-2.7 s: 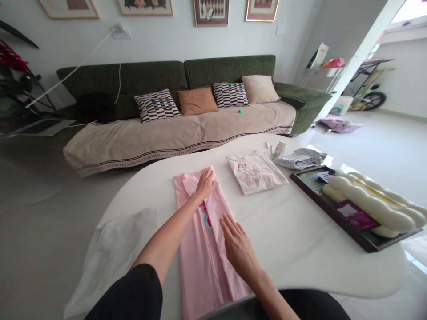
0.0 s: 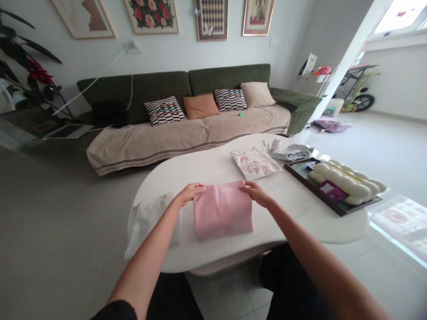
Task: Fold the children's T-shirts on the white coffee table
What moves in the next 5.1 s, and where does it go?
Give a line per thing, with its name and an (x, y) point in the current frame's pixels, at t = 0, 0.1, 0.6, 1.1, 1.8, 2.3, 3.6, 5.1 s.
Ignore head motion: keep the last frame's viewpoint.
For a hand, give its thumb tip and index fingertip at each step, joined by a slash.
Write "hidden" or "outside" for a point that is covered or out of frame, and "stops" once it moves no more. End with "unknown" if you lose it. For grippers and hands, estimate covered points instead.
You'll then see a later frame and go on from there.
pink children's T-shirt: (223, 210) (222, 209) (223, 206) (223, 208) (225, 206) (224, 209) (221, 228) (249, 220)
left hand: (206, 192)/(206, 191) (205, 190)/(204, 190) (204, 190)/(203, 192) (229, 199)/(229, 189) (225, 196)/(224, 184) (214, 194)/(213, 185) (192, 205)/(197, 202) (231, 225)/(232, 214)
right hand: (240, 189)/(239, 191) (234, 189)/(236, 193) (239, 195)/(239, 195) (243, 211)/(246, 214) (246, 199)/(243, 190) (228, 194)/(230, 184) unknown

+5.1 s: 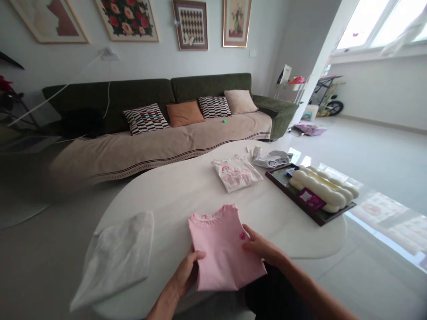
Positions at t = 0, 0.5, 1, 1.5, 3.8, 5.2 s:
pink children's T-shirt: (223, 250) (237, 167) (238, 171) stops
light grey children's T-shirt: (119, 256) (119, 256) (119, 256) (119, 256) (141, 153) (191, 243)
left hand: (204, 256)/(208, 239) (223, 174)/(221, 167) (223, 193)/(218, 187) (119, 277)/(115, 266) outside (174, 228)/(167, 215)
right hand: (245, 250)/(235, 231) (254, 165)/(252, 155) (232, 178)/(232, 170) (226, 236)/(222, 228) (234, 115)/(226, 113) unknown

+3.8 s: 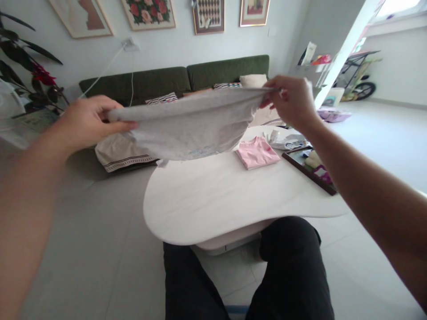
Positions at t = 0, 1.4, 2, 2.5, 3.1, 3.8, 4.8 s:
light grey children's T-shirt: (190, 126) (215, 207) (217, 207) (217, 209) (216, 204) (217, 196) (217, 196)
left hand: (133, 124)/(120, 119) (206, 191)/(199, 182) (206, 194)/(200, 184) (200, 174)/(199, 168) (200, 169)/(196, 163) (205, 206)/(203, 193) (188, 236)/(194, 232)

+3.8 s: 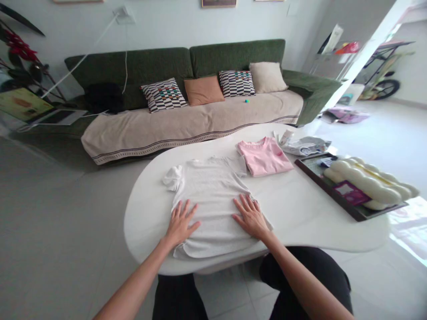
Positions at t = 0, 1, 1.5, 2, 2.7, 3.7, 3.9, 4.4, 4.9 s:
light grey children's T-shirt: (215, 206) (215, 214) (216, 212) (216, 212) (217, 215) (228, 214) stops
left hand: (199, 223)/(198, 206) (173, 271)/(182, 264) (168, 189)/(167, 192) (165, 176)/(164, 177) (166, 184)/(162, 183) (203, 173)/(204, 170) (207, 185)/(205, 176) (205, 181)/(199, 171) (184, 167)/(186, 166)
right hand: (236, 216)/(237, 200) (284, 234)/(273, 231) (172, 289)/(175, 260) (184, 270)/(178, 269) (177, 267)/(170, 265) (219, 246)/(218, 238) (226, 256)/(221, 250) (197, 250)/(197, 225) (198, 250)/(198, 225)

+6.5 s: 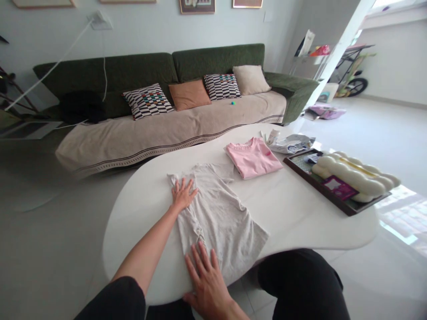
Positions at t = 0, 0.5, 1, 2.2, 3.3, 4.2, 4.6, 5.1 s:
light grey children's T-shirt: (215, 220) (219, 227) (214, 227) (203, 223) (205, 223) (204, 224) (207, 226) (203, 223)
right hand: (184, 298)/(185, 256) (259, 232)/(260, 222) (255, 246)/(246, 241) (240, 266)/(223, 249) (246, 268)/(229, 251) (212, 232)/(210, 212) (220, 234)/(219, 212) (240, 275)/(226, 247)

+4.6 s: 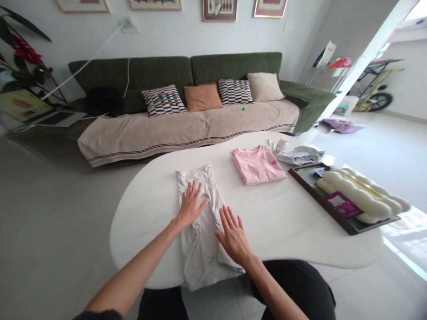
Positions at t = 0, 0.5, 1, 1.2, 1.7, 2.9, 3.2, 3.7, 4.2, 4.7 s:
light grey children's T-shirt: (206, 224) (202, 221) (201, 266) (200, 249) (203, 226) (200, 224) stops
left hand: (207, 203)/(201, 186) (186, 287)/(204, 260) outside (178, 252)/(181, 256) (180, 205)/(183, 201) (178, 196)/(181, 196) (179, 197)/(180, 198) (184, 196)/(183, 198) (182, 198)/(181, 194) (181, 195)/(179, 196)
right hand: (217, 233)/(218, 213) (232, 274)/(221, 246) outside (226, 240)/(222, 238) (220, 200)/(220, 199) (202, 214)/(202, 200) (202, 214)/(202, 201) (214, 199)/(215, 190) (217, 190)/(217, 186) (218, 190)/(215, 185)

